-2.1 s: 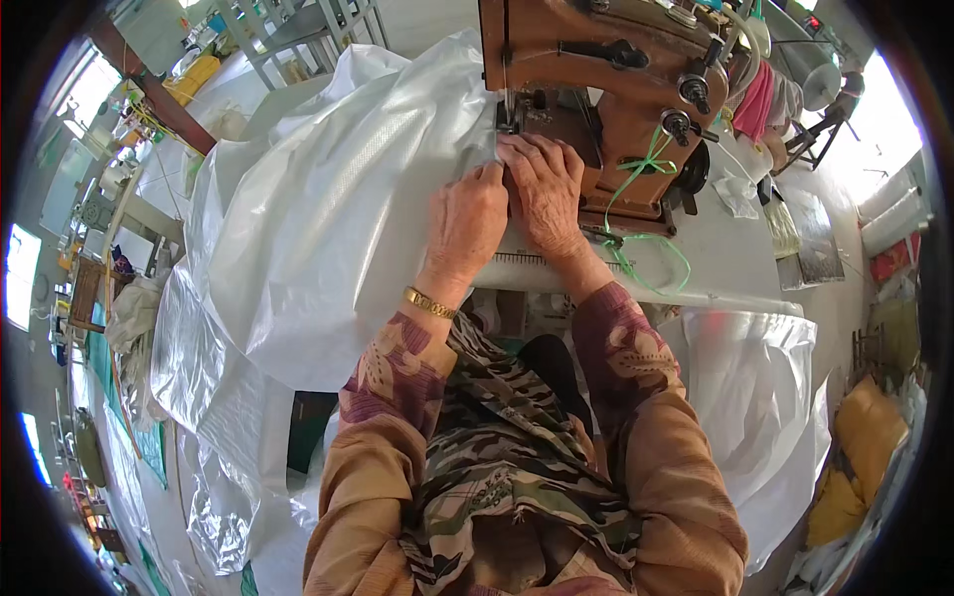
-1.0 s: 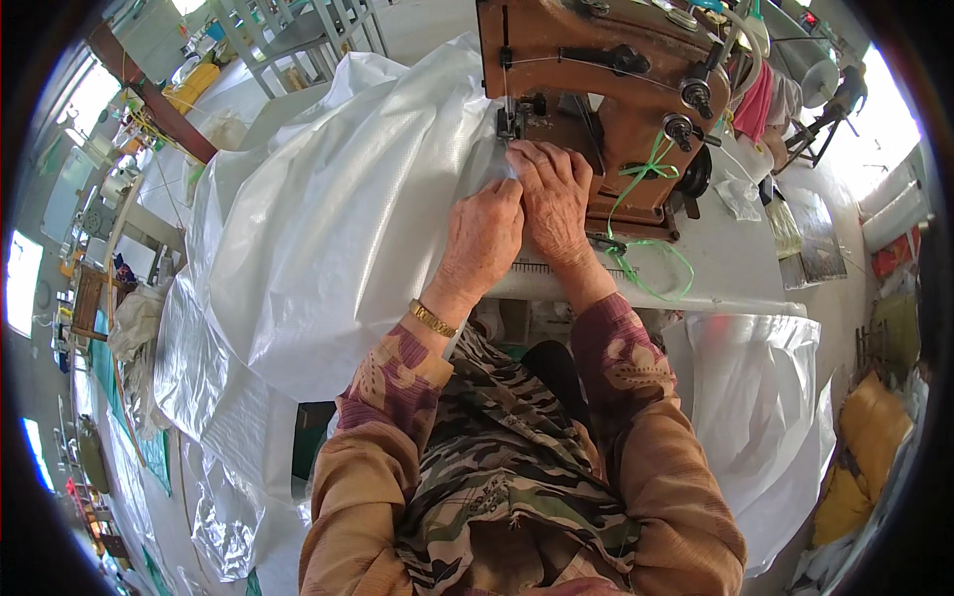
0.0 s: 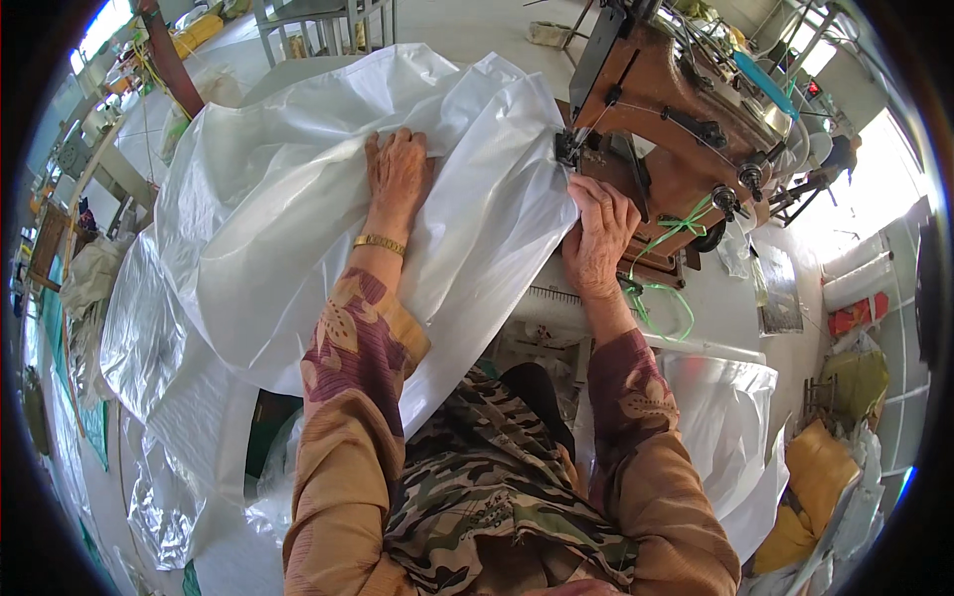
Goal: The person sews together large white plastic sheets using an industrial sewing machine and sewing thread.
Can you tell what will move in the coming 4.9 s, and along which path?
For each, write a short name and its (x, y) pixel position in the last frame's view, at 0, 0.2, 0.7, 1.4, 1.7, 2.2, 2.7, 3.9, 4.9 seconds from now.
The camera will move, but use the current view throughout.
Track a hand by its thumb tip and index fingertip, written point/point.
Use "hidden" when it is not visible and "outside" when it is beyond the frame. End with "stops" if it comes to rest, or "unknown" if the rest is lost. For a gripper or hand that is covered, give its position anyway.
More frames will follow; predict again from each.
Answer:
large white plastic sheet: (358, 223) (359, 217) (382, 196) (391, 196) (383, 189) (382, 191) (360, 204) (342, 223) (350, 221)
left hand: (425, 156)/(421, 149) (422, 157)/(419, 150) (409, 151)/(409, 129) (529, 226)/(552, 173) (506, 202)/(529, 167) (489, 188)/(516, 155) (496, 187)/(523, 154) (511, 188)/(526, 159) (504, 190)/(526, 161)

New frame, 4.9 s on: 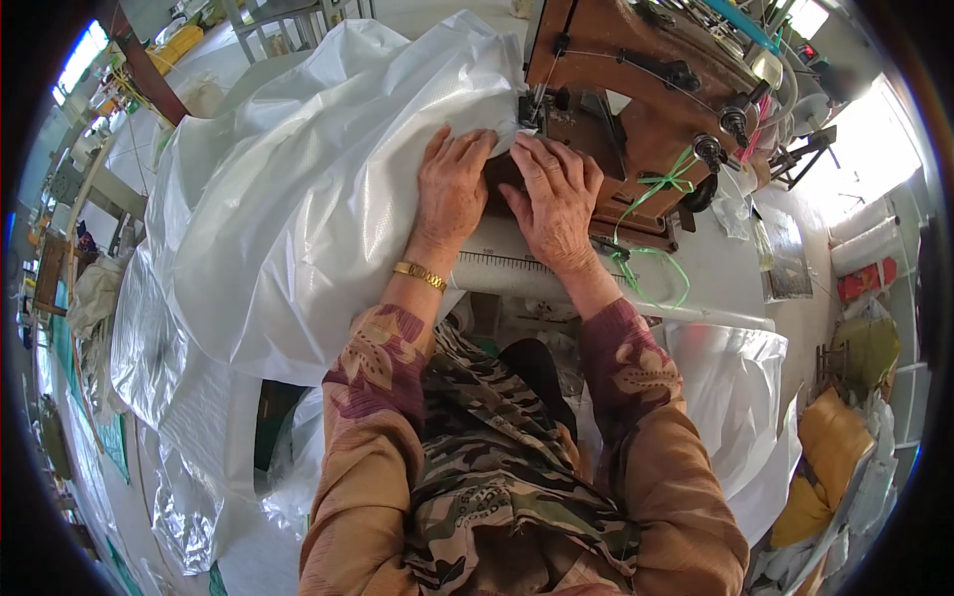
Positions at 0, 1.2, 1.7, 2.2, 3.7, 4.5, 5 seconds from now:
large white plastic sheet: (320, 209) (306, 204) (294, 205) (288, 206) (291, 213) (278, 220) (272, 227)
black thread snips on green cord: (608, 249) (608, 249) (608, 249) (608, 249) (588, 239) (537, 137) (533, 112)
left hand: (475, 161)/(493, 130) (455, 123)/(479, 102) (432, 130)/(447, 102) (402, 146)/(416, 109) (415, 140)/(428, 103) (423, 138)/(432, 104) (426, 137)/(433, 104)
right hand: (509, 188)/(517, 146) (488, 204)/(491, 184) (494, 201)/(494, 187) (527, 191)/(530, 178) (596, 263)/(599, 251) (550, 155)/(549, 131) (535, 138)/(546, 130)

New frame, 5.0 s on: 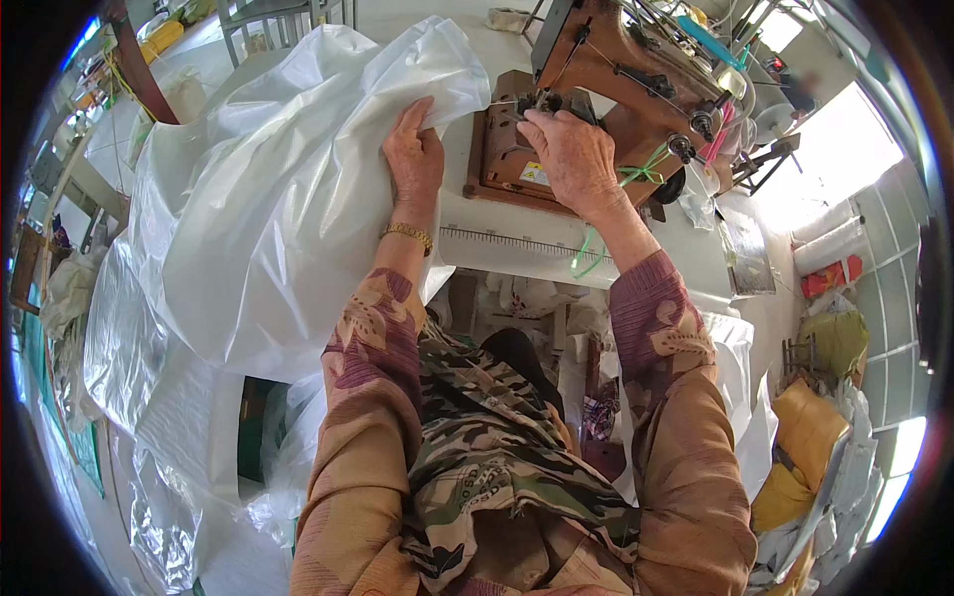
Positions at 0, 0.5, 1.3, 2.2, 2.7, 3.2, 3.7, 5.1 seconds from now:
large white plastic sheet: (268, 209) (269, 205) (315, 197) (369, 213) (393, 226) (420, 226) (411, 223) (366, 203)
left hand: (421, 130)/(431, 99) (422, 130)/(429, 101) (453, 219)/(477, 193) (498, 130)/(497, 108) (481, 111)/(474, 104) (480, 86)/(470, 83) (458, 74)/(458, 65) (516, 242)/(531, 232)
right hand: (525, 132)/(533, 126) (505, 127)/(519, 117) (527, 170)/(525, 174) (550, 214)/(526, 232) (547, 222)/(527, 242) (559, 210)/(541, 232) (555, 208)/(547, 237) (549, 180)/(547, 142)

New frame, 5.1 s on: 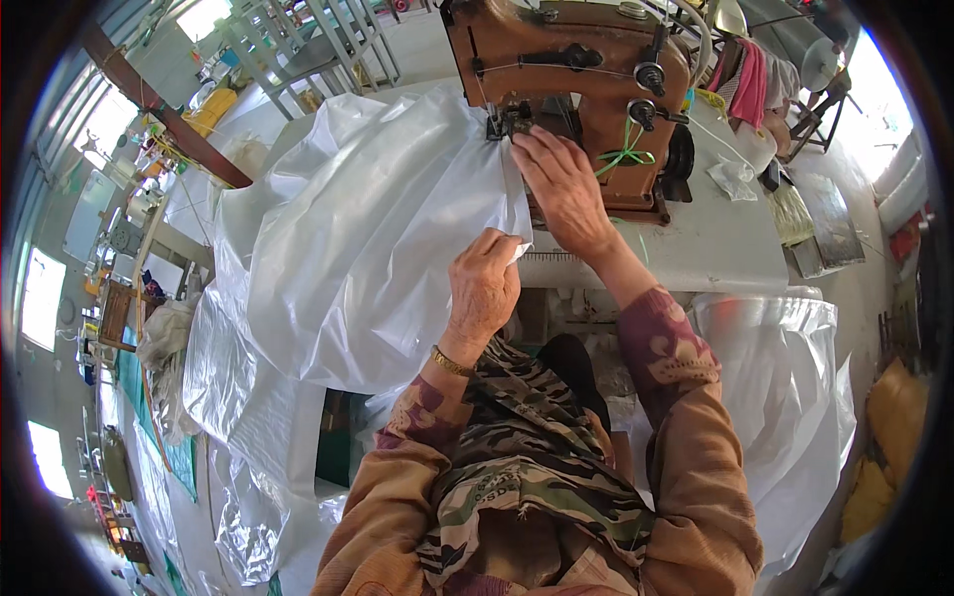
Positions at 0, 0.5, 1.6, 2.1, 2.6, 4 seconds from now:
large white plastic sheet: (365, 246) (370, 234) (378, 220) (362, 231) (359, 229) (348, 231)
left hand: (507, 255)/(519, 244) (419, 225)/(397, 207) (403, 179)/(375, 183) (492, 259)/(492, 229) (488, 239)/(493, 219) (487, 188)/(486, 180)
right hand: (536, 188)/(520, 152) (513, 191)/(500, 162) (496, 201)/(482, 173) (509, 197)/(490, 165) (511, 197)/(497, 171) (516, 189)/(498, 164)

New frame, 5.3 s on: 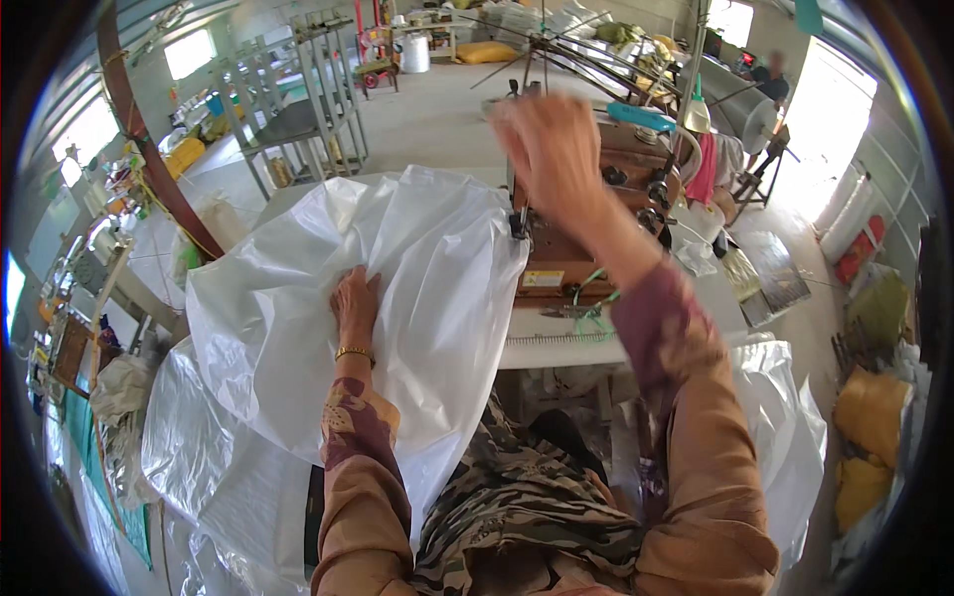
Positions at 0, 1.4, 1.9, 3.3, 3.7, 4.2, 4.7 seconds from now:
large white plastic sheet: (350, 313) (371, 346) (369, 355) (405, 410) (419, 437) (364, 524) (417, 435)
left hand: (375, 276)/(364, 277) (325, 318)/(313, 302) (429, 412)/(423, 393) (492, 475)/(490, 472) (395, 530)/(382, 523) outside/(178, 586) outside/(401, 586)
right hand: (502, 138)/(509, 126) (494, 361)/(505, 363) (452, 458)/(457, 462) (512, 492)/(521, 479) (533, 473)/(539, 466) (511, 442)/(525, 438) (542, 484)/(551, 476)

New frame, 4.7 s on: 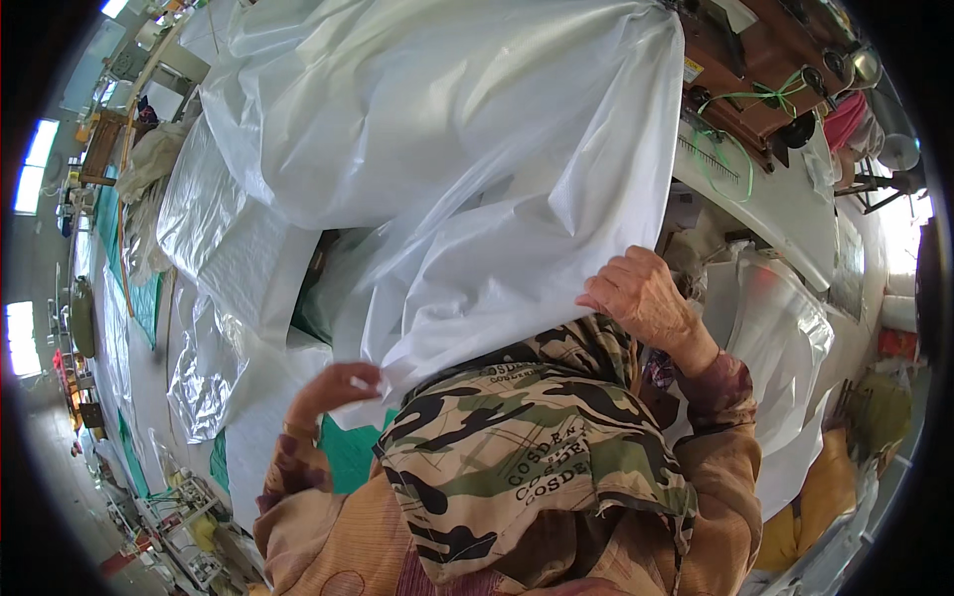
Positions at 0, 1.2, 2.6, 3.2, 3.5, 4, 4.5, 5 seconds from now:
large white plastic sheet: (462, 179) (497, 97) (479, 109) (515, 112) (532, 103) (501, 116) (491, 118) (505, 110)
left hand: (374, 390)/(377, 372) (590, 290)/(591, 280) (454, 138)/(470, 106) (570, 198)/(561, 198) (596, 244)/(590, 228) (624, 131)/(597, 123) (624, 148)/(599, 141) (619, 151)/(607, 155)
right hand: (587, 299)/(602, 292) (631, 243)/(631, 223) (557, 203)/(556, 191) (593, 192)/(590, 171) (621, 173)/(623, 143) (616, 210)/(630, 192) (625, 200)/(639, 207) (615, 190)/(629, 188)

